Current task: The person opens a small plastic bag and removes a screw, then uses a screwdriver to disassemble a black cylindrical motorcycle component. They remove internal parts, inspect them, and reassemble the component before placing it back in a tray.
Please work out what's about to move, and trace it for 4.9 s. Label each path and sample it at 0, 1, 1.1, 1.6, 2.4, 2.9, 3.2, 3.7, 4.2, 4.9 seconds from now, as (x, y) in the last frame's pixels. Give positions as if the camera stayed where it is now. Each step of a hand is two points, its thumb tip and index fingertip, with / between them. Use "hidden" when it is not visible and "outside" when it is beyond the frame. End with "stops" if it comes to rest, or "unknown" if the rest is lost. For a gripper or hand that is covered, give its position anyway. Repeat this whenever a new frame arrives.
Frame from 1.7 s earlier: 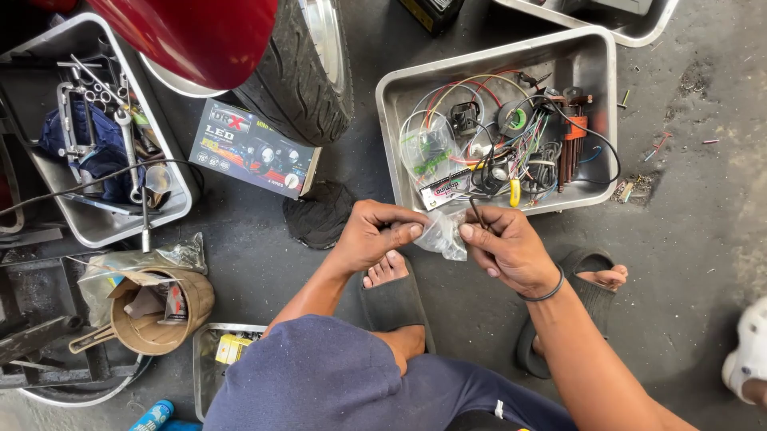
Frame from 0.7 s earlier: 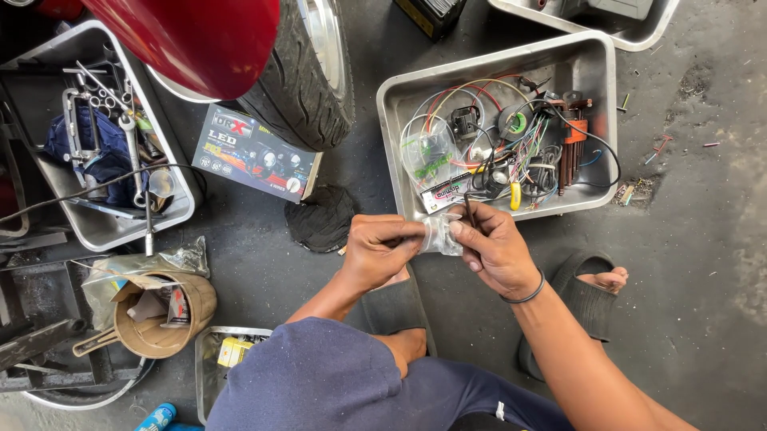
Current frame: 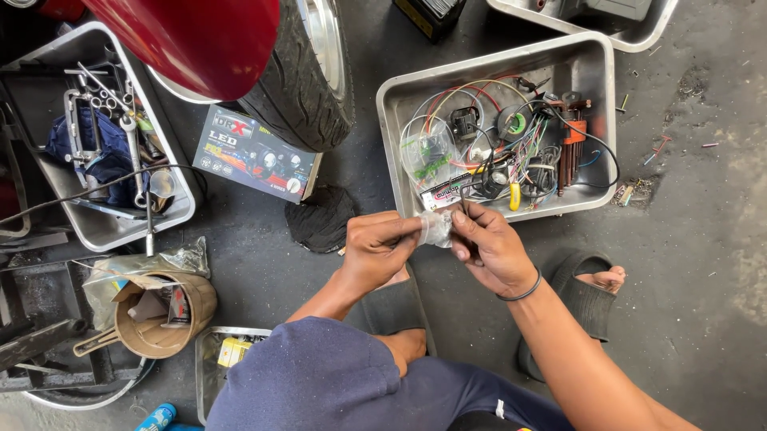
small clear plastic bag: (435, 229) (413, 218) (406, 217) (374, 263) (262, 393) (228, 391) stops
black L-shaped hex key: (464, 206) (440, 212) (434, 209) hidden hidden (268, 344) (261, 339) hidden hidden hidden
small silver screw: hidden hidden hidden hidden hidden (279, 414) (260, 408) hidden hidden hidden
left hand: (416, 227)/(429, 224) (411, 223)/(410, 221) (404, 222)/(402, 226) (353, 288)/(342, 284) (306, 422)/(307, 417) (281, 417)/(280, 411) (254, 415)/(256, 400) (243, 367)/(242, 369) (211, 344)/(206, 343) (424, 176)/(423, 172)
right hand: (451, 209)/(442, 215) (427, 219)/(418, 215) (419, 217)/(412, 213) (364, 271)/(348, 251) (241, 415)/(241, 396) (270, 349)/(273, 358) (265, 345)/(268, 354) (334, 299)/(346, 302) (407, 211)/(401, 219) (497, 190)/(500, 174)

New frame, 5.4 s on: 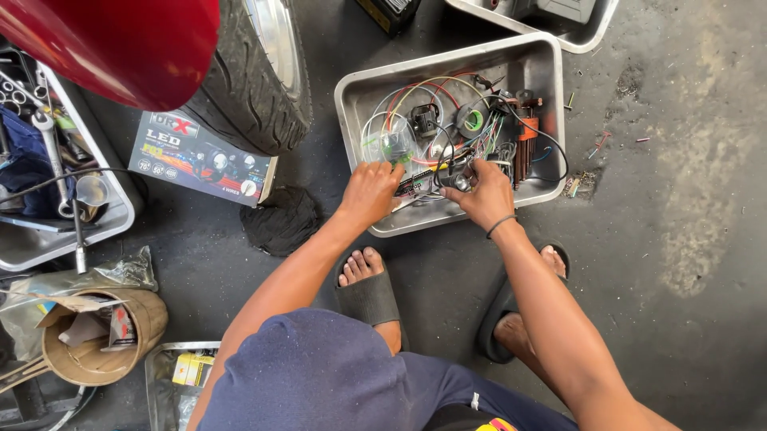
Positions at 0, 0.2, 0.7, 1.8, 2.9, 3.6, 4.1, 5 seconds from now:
black L-shaped hex key: hidden hidden (452, 190) hidden (434, 191) (435, 193) hidden hidden
left hand: (395, 205)/(397, 171) (394, 202)/(396, 175) (387, 211)/(394, 188) (391, 182)/(420, 173) (403, 193)/(420, 175) (396, 187)/(413, 181) (399, 187)/(416, 180) (398, 193)/(411, 188)
right hand: (446, 193)/(467, 179) (443, 187)/(456, 179) (433, 192)/(438, 183) (407, 205)/(421, 205) (419, 204)/(427, 210) (415, 207)/(431, 219) (406, 213)/(410, 215) (401, 215)/(399, 217)

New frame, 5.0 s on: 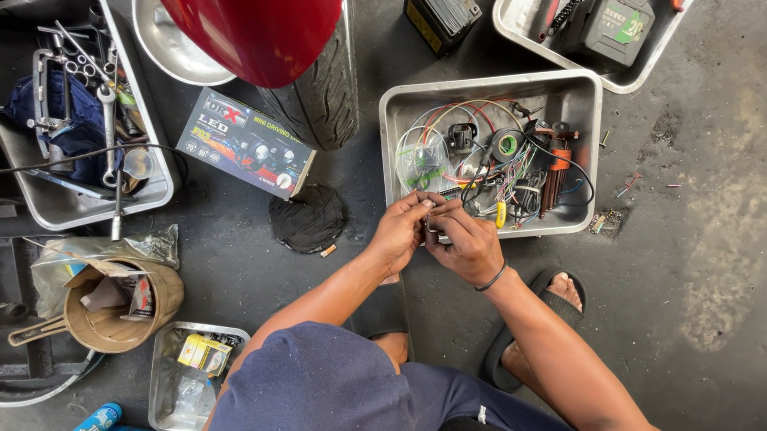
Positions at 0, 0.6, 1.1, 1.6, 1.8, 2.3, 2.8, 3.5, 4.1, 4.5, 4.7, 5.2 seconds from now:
black L-shaped hex key: hidden (477, 216) (479, 204) (516, 216) (509, 222) (501, 227) (494, 230) (533, 248) (539, 248) (539, 247) (537, 246) (532, 244)
black cylindrical LED light with cable: hidden hidden hidden (470, 209) (470, 209) (457, 219) (458, 221) (468, 213) (468, 211) (471, 209) (475, 208) (486, 217)
small silver screw: (448, 217) (451, 218) (455, 206) (490, 218) (485, 224) (473, 227) (474, 228) (517, 250) (522, 252) (522, 251) (519, 250) (514, 251)
left hand: (426, 203)/(439, 199) (447, 210)/(450, 209) (455, 197)/(460, 199) (410, 221)/(413, 199) (433, 232)/(427, 202) (460, 242)/(453, 206) (464, 244)/(452, 208) (465, 228)/(455, 216) (470, 227)/(458, 209) (471, 228)/(457, 212) (477, 226)/(458, 213) (485, 219)/(489, 213)
right hand: (429, 223)/(427, 224) (453, 222)/(456, 217) (455, 209)/(460, 201) (489, 219)/(495, 214) (484, 229)/(491, 223) (478, 229)/(481, 223) (478, 230)/(475, 221) (518, 251)/(513, 243) (523, 252)/(519, 243) (522, 252)/(518, 243) (521, 251)/(517, 242) (515, 251)/(510, 240)

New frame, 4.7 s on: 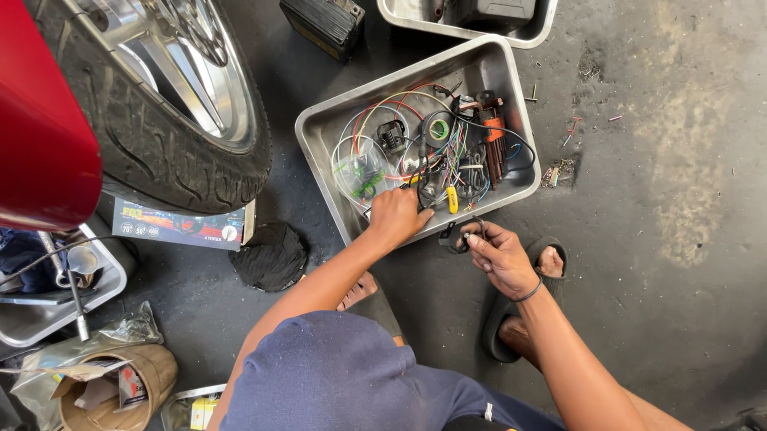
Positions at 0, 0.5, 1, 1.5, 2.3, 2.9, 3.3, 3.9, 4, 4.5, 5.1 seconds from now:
black L-shaped hex key: (482, 227) (471, 231) (453, 230) (446, 232) (436, 235) (440, 232) (450, 229) (450, 233) (450, 231) (449, 231) (441, 227)
black cylindrical LED light with cable: (424, 199) (429, 211) (426, 216) (421, 218) (411, 223) (407, 226) (407, 224) (407, 225) (406, 224) (404, 219) (399, 217)
black mounting bracket: (453, 238) (438, 249) (424, 251) (416, 251) (409, 257) (410, 256) (411, 257) (413, 260) (412, 259) (413, 252) (409, 247)
small silver screw: (466, 236) (456, 242) (434, 243) (424, 246) (413, 252) (418, 248) (423, 248) (426, 244) (424, 242) (420, 234) hidden
left hand: (430, 217)/(409, 210) (424, 216)/(429, 207) (426, 224)/(433, 208) (415, 215)/(425, 207) (403, 224)/(415, 207) (403, 234)/(409, 221) (410, 232)/(415, 226) (410, 234)/(410, 228) (412, 230)/(411, 225) (412, 224)/(408, 218) (405, 217)/(406, 215)
right hand: (468, 236)/(462, 229) (456, 242)/(450, 233) (436, 244)/(433, 234) (427, 245)/(425, 235) (414, 254)/(415, 244) (423, 245)/(421, 240) (425, 247)/(426, 241) (428, 244)/(429, 236) (427, 243)/(426, 235) (426, 235)/(424, 228) (430, 228)/(425, 225)

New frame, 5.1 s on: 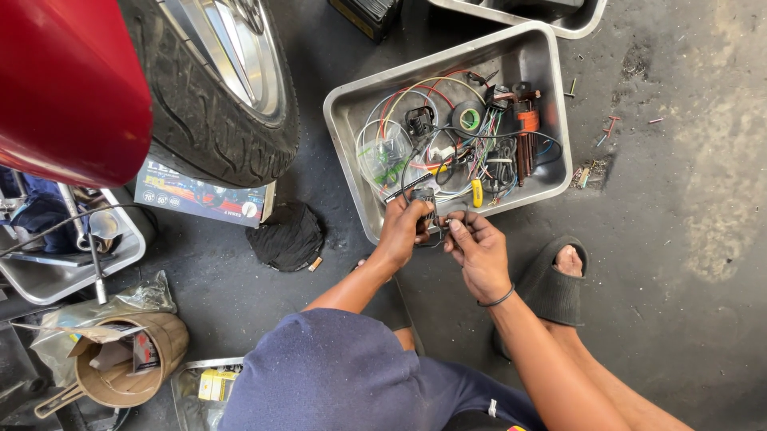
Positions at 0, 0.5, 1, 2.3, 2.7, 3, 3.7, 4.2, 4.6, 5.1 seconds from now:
black L-shaped hex key: (466, 219) (472, 220) (457, 223) (461, 225) (459, 224) (462, 221) (470, 216) (476, 223) (476, 220) (458, 200)
black cylindrical LED light with cable: (423, 206) (419, 199) (424, 200) (419, 208) (420, 208) (417, 211) (400, 206) (408, 210) stops
black mounting bracket: (431, 237) (431, 232) (430, 233) (442, 232) (441, 231) (438, 232) (410, 213) (417, 217) (416, 217) (419, 223)
small silver screw: hidden hidden hidden hidden hidden hidden hidden hidden (464, 216) (451, 207)
left hand: (431, 205)/(431, 204) (427, 197)/(426, 197) (432, 204)/(431, 199) (426, 219)/(436, 199) (426, 222)/(432, 197) (422, 223)/(426, 205) (399, 207)/(412, 208) (408, 211)/(417, 211) (407, 211)/(417, 206) (411, 209)/(424, 199)
right hand: (455, 219)/(450, 215) (465, 227)/(456, 223) (445, 234)/(436, 235) (447, 232)/(443, 225) (446, 233)/(443, 225) (438, 236)/(439, 235) (473, 220)/(457, 206) (466, 226)/(456, 213) (464, 221)/(457, 205) (457, 206)/(450, 193)

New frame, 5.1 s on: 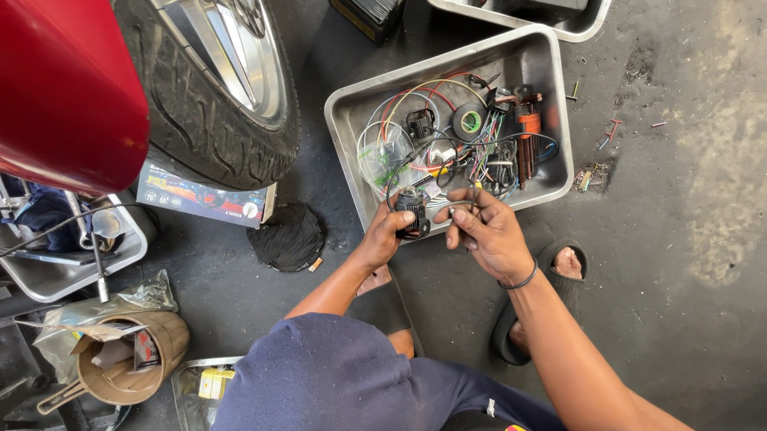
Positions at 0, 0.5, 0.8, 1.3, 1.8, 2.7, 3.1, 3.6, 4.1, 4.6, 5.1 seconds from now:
small silver screw: (451, 212) (437, 214) (434, 217) (435, 222) (436, 222) (437, 220) (437, 220) (438, 218) hidden hidden hidden
left hand: (411, 213)/(423, 204) (413, 214)/(426, 200) (421, 225)/(431, 213) (421, 225)/(429, 219) (424, 222)/(434, 212) (426, 229)/(428, 222) (426, 225)/(431, 218) (433, 221)/(435, 212) (436, 225)/(433, 214) stops
right hand: (456, 211)/(450, 197) (442, 211)/(438, 206) (441, 214)/(439, 209) (441, 218)/(440, 214) (444, 216)/(440, 212) (445, 219)/(447, 218) (448, 216)/(443, 216) (449, 217)/(445, 214) (447, 214)/(444, 214) (447, 208)/(448, 220) (452, 206)/(446, 215)

